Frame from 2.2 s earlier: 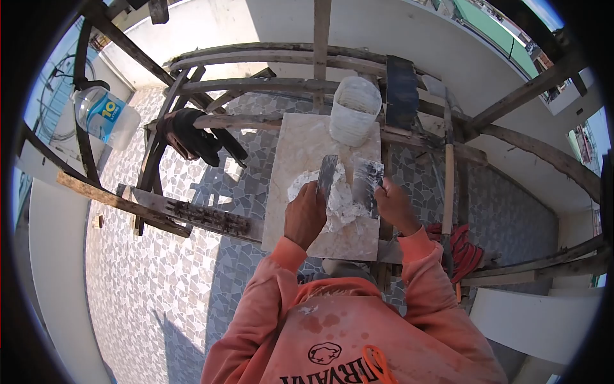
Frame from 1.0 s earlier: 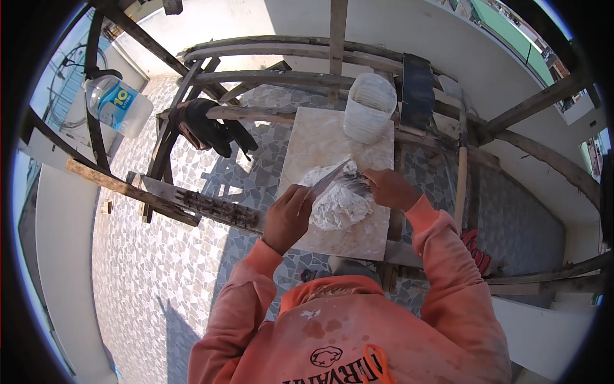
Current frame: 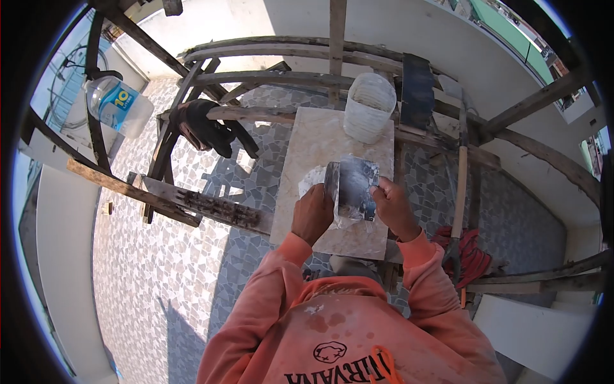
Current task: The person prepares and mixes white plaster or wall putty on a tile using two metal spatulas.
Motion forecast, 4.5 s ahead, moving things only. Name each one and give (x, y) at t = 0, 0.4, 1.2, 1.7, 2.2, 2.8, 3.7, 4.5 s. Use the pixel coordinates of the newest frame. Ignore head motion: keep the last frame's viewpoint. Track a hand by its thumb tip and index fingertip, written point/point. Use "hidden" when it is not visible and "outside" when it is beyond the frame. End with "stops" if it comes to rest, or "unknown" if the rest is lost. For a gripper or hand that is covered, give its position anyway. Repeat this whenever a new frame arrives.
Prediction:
gray rectangular metal spatula: (333, 185) (343, 177) (335, 199) (338, 206) (316, 186) (325, 181) (349, 186) (341, 190)
dark blue plaster-smeared metal spatula: (357, 189) (360, 164) (375, 192) (351, 187) (346, 189) (363, 176) (360, 187) (368, 182)
left hand: (329, 196)/(324, 194) (349, 203)/(345, 195) (311, 209)/(324, 198) (313, 216)/(325, 206) (316, 197)/(310, 194) (326, 197)/(320, 192) (348, 202)/(343, 192) (338, 206)/(332, 200)
right hand: (374, 189)/(377, 194) (367, 171)/(366, 177) (411, 197)/(398, 188) (376, 192)/(364, 183) (361, 185)/(364, 186) (376, 178)/(376, 182) (363, 191)/(359, 191) (381, 187)/(380, 187)

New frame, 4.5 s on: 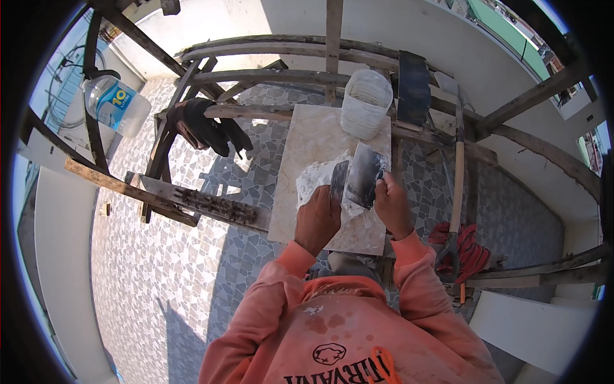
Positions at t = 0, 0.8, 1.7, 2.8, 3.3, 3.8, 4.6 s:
gray rectangular metal spatula: (339, 183) (330, 193) (279, 181) (303, 220) (318, 219) (304, 206) (303, 216)
dark blue plaster-smeared metal spatula: (366, 176) (381, 179) (345, 182) (349, 180) (342, 190) (369, 222) (336, 194)
left hand: (336, 199)/(330, 194) (305, 203)/(316, 193) (272, 180)/(267, 174) (290, 213)/(297, 214) (314, 224)/(313, 204) (295, 189)/(302, 192) (292, 201)/(287, 208)
right hand: (379, 181)/(378, 181) (413, 194)/(406, 177) (358, 205)/(351, 184) (367, 175)/(364, 176) (354, 181)/(354, 186) (379, 205)/(378, 207) (353, 211)/(345, 198)

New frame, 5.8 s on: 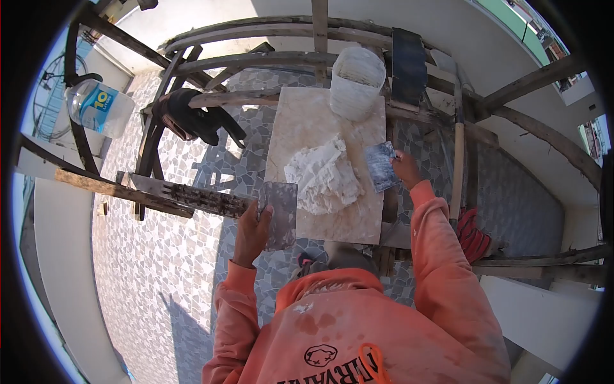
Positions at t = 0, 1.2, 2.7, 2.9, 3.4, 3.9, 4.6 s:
gray rectangular metal spatula: (278, 214) (274, 233) (268, 249) (270, 246) (265, 245) (269, 242) (270, 242)
dark blue plaster-smeared metal spatula: (382, 166) (324, 145) (331, 136) (326, 156) (337, 181) (339, 189) (318, 177)
lump of white plaster: (322, 178) (315, 177) (316, 178) (313, 180) (312, 180) (315, 182) (310, 185)
left hand: (269, 208)/(265, 206) (264, 227)/(263, 225) (258, 245)/(258, 241) (259, 243)/(259, 240) (254, 240)/(256, 240) (258, 237)/(260, 234) (258, 239)/(260, 236)
right hand: (390, 159)/(392, 154) (347, 148)/(331, 145) (334, 132)/(327, 128) (339, 162)/(328, 158) (341, 199)/(332, 187) (352, 201)/(343, 192) (328, 185)/(321, 181)

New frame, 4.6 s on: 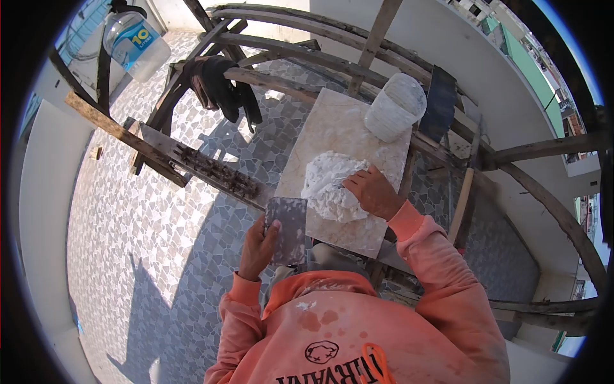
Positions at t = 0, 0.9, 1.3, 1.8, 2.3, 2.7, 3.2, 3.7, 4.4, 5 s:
gray rectangular metal spatula: (286, 230) (257, 258) (260, 248) (265, 232) (255, 249) (247, 264) (256, 248) (267, 233) (297, 191) (314, 159)
dark blue plaster-smeared metal spatula: (347, 181) (326, 145) (328, 153) (343, 187) (304, 143) (300, 166) (338, 186) (351, 195) (391, 233) (355, 224)
lump of white plaster: (336, 186) (337, 189) (339, 188) (336, 190) (337, 191) (337, 191) (333, 192) (335, 188) (359, 186) (353, 184)
left hand: (275, 225)/(275, 222) (247, 256)/(247, 251) (249, 243)/(249, 242) (254, 227)/(255, 227) (243, 247)/(244, 242) (236, 264)/(234, 259) (245, 244)/(245, 242) (259, 228)/(258, 227) (295, 182)/(290, 180) (316, 152)/(313, 150)
right hand: (355, 191)/(349, 186) (322, 141)/(314, 141) (332, 151)/(325, 153) (363, 198)/(348, 194) (308, 136)/(300, 136) (297, 165)/(294, 170) (359, 189)/(346, 189) (360, 210)/(353, 199) (400, 234)/(402, 232) (357, 229)/(356, 226)

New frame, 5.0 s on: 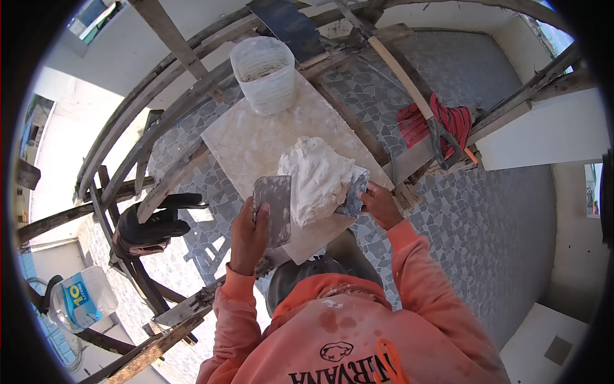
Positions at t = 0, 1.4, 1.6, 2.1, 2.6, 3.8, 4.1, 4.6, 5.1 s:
gray rectangular metal spatula: (272, 210) (227, 212) (229, 212) (221, 205) (210, 204) (208, 213) (208, 213) (268, 197) (296, 159)
dark blue plaster-smeared metal spatula: (353, 192) (335, 235) (323, 241) (307, 222) (279, 199) (324, 183) (306, 172) (311, 187) (311, 173)
lump of white plaster: (318, 179) (293, 190) (293, 190) (286, 182) (283, 168) (281, 155) (269, 150) (263, 150) (263, 150)
left hand: (266, 206)/(261, 204) (221, 209)/(219, 211) (222, 208)/(220, 210) (214, 202)/(211, 194) (203, 202)/(201, 196) (201, 211)/(202, 212) (202, 209)/(203, 210) (263, 205)/(257, 199) (294, 165)/(288, 164)
right hand: (359, 193)/(355, 192) (343, 244)/(344, 248) (330, 248)/(330, 254) (310, 224)/(313, 217) (282, 195)/(282, 196) (330, 181)/(328, 178) (307, 168)/(306, 167) (317, 196)/(316, 198) (319, 187)/(317, 178)

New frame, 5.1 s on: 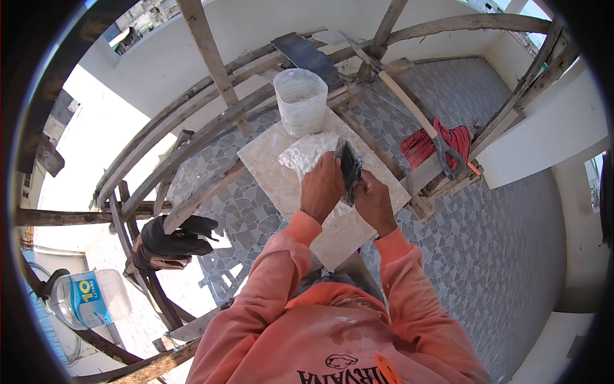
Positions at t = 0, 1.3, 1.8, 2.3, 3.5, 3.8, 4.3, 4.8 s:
gray rectangular metal spatula: (341, 158) (317, 175) (295, 226) (290, 233) (284, 232) stops
dark blue plaster-smeared metal spatula: (350, 173) (361, 167) (357, 183) (355, 196) (347, 207) (355, 202) (361, 209) (363, 226)
lump of white plaster: (311, 155) (325, 157) (321, 164) stops
left hand: (340, 162)/(334, 163) (314, 190)/(311, 183) (296, 233)/(289, 230) (291, 240)/(284, 235) (284, 240)/(279, 233) stops
right hand: (358, 183)/(355, 177) (368, 172)/(358, 166) (358, 199)/(350, 187) (353, 209)/(348, 200) (345, 222)/(340, 212) (359, 220)/(353, 207) (363, 222)/(355, 210) (361, 238)/(353, 225)

